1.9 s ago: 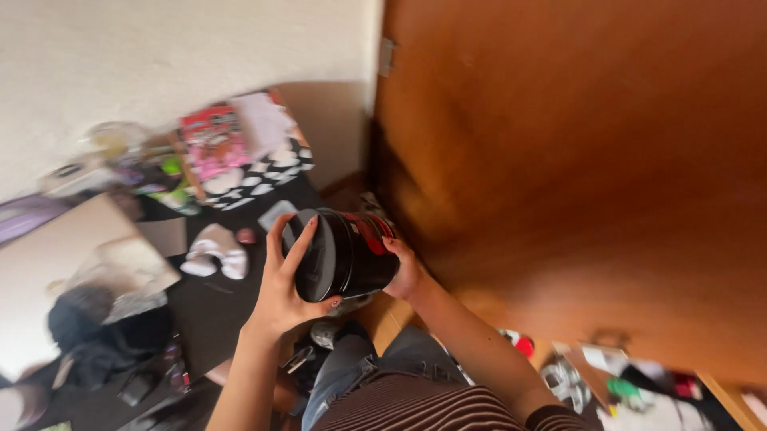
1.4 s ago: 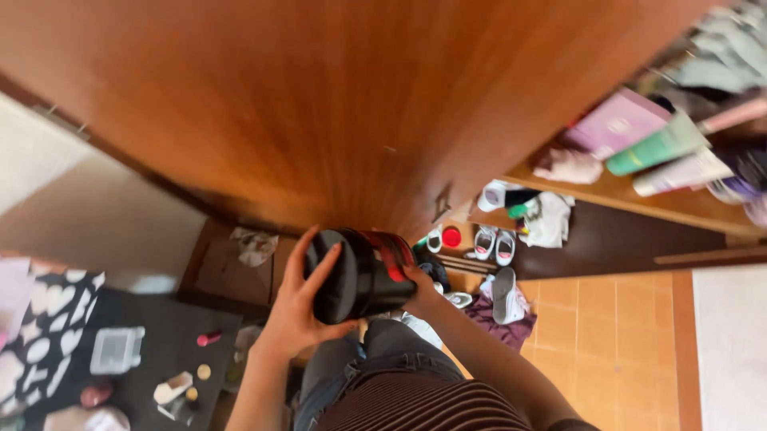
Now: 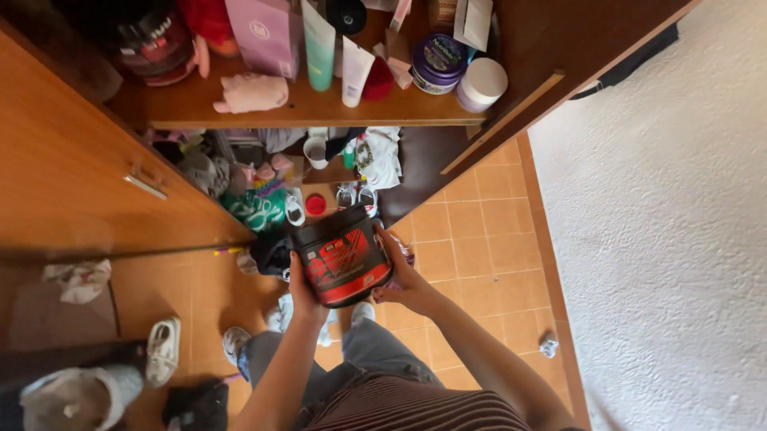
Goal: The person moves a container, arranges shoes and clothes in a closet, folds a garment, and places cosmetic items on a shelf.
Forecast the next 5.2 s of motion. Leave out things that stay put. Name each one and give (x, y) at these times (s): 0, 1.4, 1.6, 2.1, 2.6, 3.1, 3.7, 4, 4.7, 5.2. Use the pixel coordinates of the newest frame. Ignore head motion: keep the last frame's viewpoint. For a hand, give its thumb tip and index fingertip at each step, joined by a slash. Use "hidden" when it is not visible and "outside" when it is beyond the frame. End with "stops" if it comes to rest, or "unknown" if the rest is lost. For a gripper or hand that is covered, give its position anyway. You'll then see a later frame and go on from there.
black creatine tub: (342, 257) (301, 230) (301, 217) (296, 205) (292, 205) (273, 208) (281, 206) (310, 179) (312, 159) (314, 172)
white plastic cup: (316, 151) (316, 151) (316, 151) (316, 151) (316, 151) (294, 154) (273, 169) stops
left hand: (293, 245)/(315, 234) (297, 240)/(270, 221) (308, 232)/(276, 209) (293, 215)/(275, 198) (292, 213)/(266, 196) (276, 217)/(244, 207) (291, 220)/(253, 198) (317, 195)/(293, 166) (311, 179)/(295, 162) (314, 183)/(309, 168)
right hand: (371, 297)/(375, 229) (313, 224)/(318, 206) (314, 216)/(316, 197) (310, 209)/(310, 189) (322, 176)/(318, 165) (293, 167)/(295, 166) (286, 176)/(280, 173) (322, 183)/(328, 169) (326, 178)/(329, 162) (334, 189)/(334, 175)

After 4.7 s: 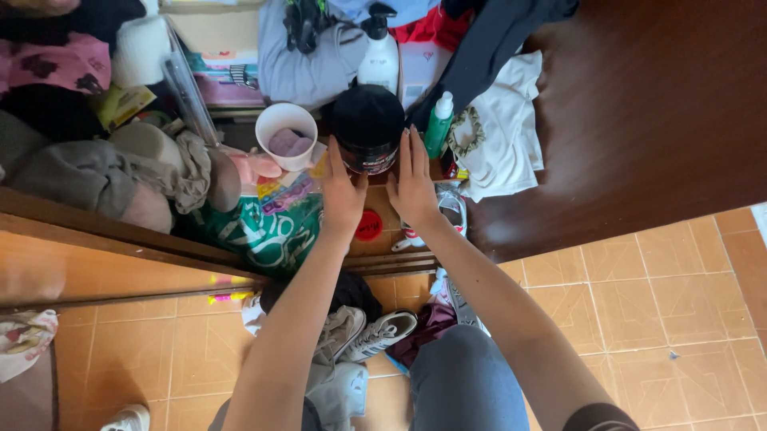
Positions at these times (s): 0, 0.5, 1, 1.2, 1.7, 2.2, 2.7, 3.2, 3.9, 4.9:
black creatine tub: (367, 128) (369, 150) stops
white canvas sneaker: (339, 333) (339, 333) (339, 333) (340, 331) (341, 327) (356, 295) (364, 212) (341, 220) (365, 234) (349, 221)
white canvas sneaker with grey sole: (465, 305) (465, 305) (465, 305) (465, 305) (465, 305) (465, 305) (466, 271) (466, 285) (464, 291) (382, 231)
left hand: (362, 173)/(331, 133) (371, 175)/(361, 136) (359, 260)/(352, 230) (358, 295)/(348, 267) (351, 322)/(335, 329) (338, 278)/(339, 286) (337, 223)/(336, 224) (346, 239)/(343, 236) (375, 252)/(378, 248) (380, 291)/(369, 267)
right hand: (393, 171)/(402, 133) (413, 192)/(418, 156) (438, 253)/(428, 229) (438, 279)/(422, 259) (438, 317)/(420, 303) (430, 313)/(415, 299) (461, 307)/(471, 281) (463, 325)/(487, 308) (470, 327)/(485, 328) (370, 262)/(374, 260)

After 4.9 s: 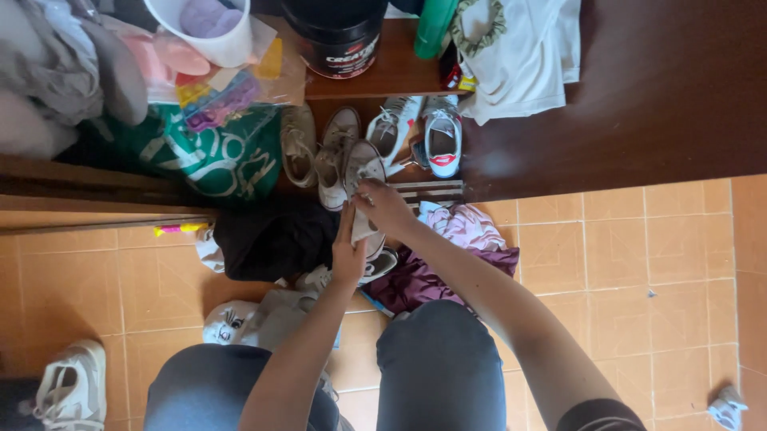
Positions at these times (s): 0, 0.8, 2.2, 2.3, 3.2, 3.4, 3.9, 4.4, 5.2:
white canvas sneaker: (337, 153) (337, 153) (327, 131) (323, 138) stops
white canvas sneaker with grey sole: (364, 186) (320, 134) (336, 107) (334, 117) stops
white sneaker with black stripes: (376, 266) (376, 266) (376, 266) (376, 266) (360, 227) (388, 159) (372, 141) stops
white sneaker with red heel: (392, 128) (396, 139) (407, 138) stops
black garment: (273, 241) (273, 241) (273, 241) (273, 241) (273, 241) (273, 241) (273, 241) (273, 241) (250, 246)
small grey cloth: (285, 318) (285, 318) (285, 318) (285, 318) (285, 318) (285, 318) (285, 318) (293, 314) (289, 299)
left hand: (363, 230)/(351, 201) (328, 177)/(322, 161) (343, 179)/(335, 166) (338, 189)/(326, 167) (377, 233)/(361, 217) (388, 217)/(365, 190) (337, 221)/(326, 198) (298, 295)/(298, 293) (238, 257)/(208, 270)
right hand: (352, 195)/(357, 194) (407, 169)/(405, 165) (375, 176)/(366, 151) (372, 187)/(368, 162) (406, 253)/(407, 249) (403, 214)/(417, 210) (365, 195)/(380, 170) (338, 313)/(312, 291) (277, 266)/(250, 214)

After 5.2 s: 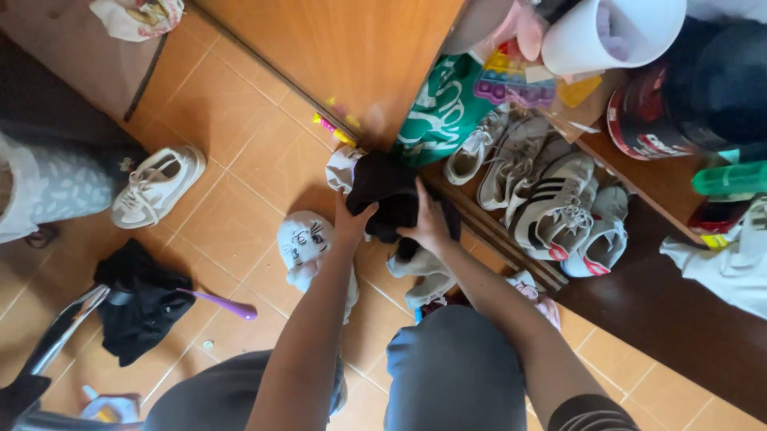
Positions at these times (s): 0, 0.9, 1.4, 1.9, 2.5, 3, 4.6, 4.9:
black garment: (391, 198) (472, 180) (589, 213) (696, 270) (660, 274) outside hidden hidden
left hand: (380, 199)/(341, 186) (462, 168)/(444, 125) (553, 220)/(563, 167) (612, 291)/(636, 257) (581, 254)/(557, 165) (724, 298)/(683, 190) outside (508, 159)/(534, 133)
right hand: (397, 230)/(415, 175) (462, 212)/(493, 165) (545, 263)/(575, 222) (619, 284)/(682, 268) (687, 336)/outside outside unknown

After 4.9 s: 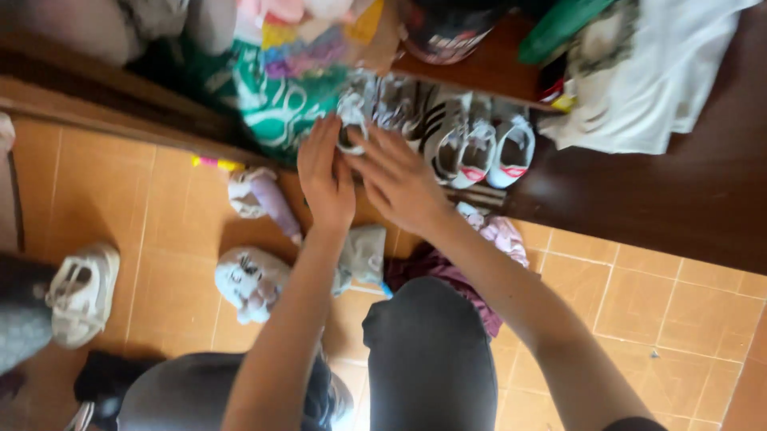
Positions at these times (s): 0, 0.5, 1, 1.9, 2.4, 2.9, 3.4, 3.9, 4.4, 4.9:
small grey cloth: (358, 259) (357, 272) (344, 262) (351, 290) stops
maroon garment: (443, 281) (443, 281) (461, 279) (492, 313) (575, 413) hidden hidden hidden hidden hidden
left hand: (336, 155)/(337, 122) (361, 284)/(350, 276) (331, 273)/(314, 271) (429, 252)/(427, 240) (424, 280)/(409, 243) (440, 245)/(435, 240) (406, 213)/(395, 196) (372, 210)/(407, 212) (382, 284)/(383, 292) (278, 381)/(286, 365)
right hand: (364, 177)/(343, 156) (375, 290)/(387, 246) (440, 289)/(452, 256) (463, 254)/(469, 224) (517, 237)/(520, 226) (483, 295)/(496, 253) (497, 290)/(493, 261) (458, 265)/(445, 223) (396, 236)/(405, 174) (340, 276)/(334, 217)

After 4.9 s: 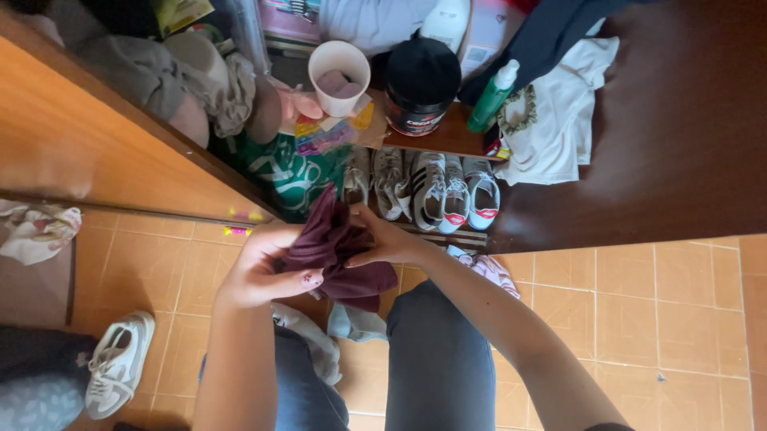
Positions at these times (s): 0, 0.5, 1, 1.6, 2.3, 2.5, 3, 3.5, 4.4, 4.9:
maroon garment: (338, 251) (318, 227) (294, 263) hidden hidden hidden hidden hidden hidden hidden
left hand: (320, 273)/(323, 266) (240, 245)/(236, 233) (62, 303)/(109, 264) unknown
right hand: (348, 264)/(341, 223) (400, 190)/(390, 165) (424, 198)/(417, 185) unknown

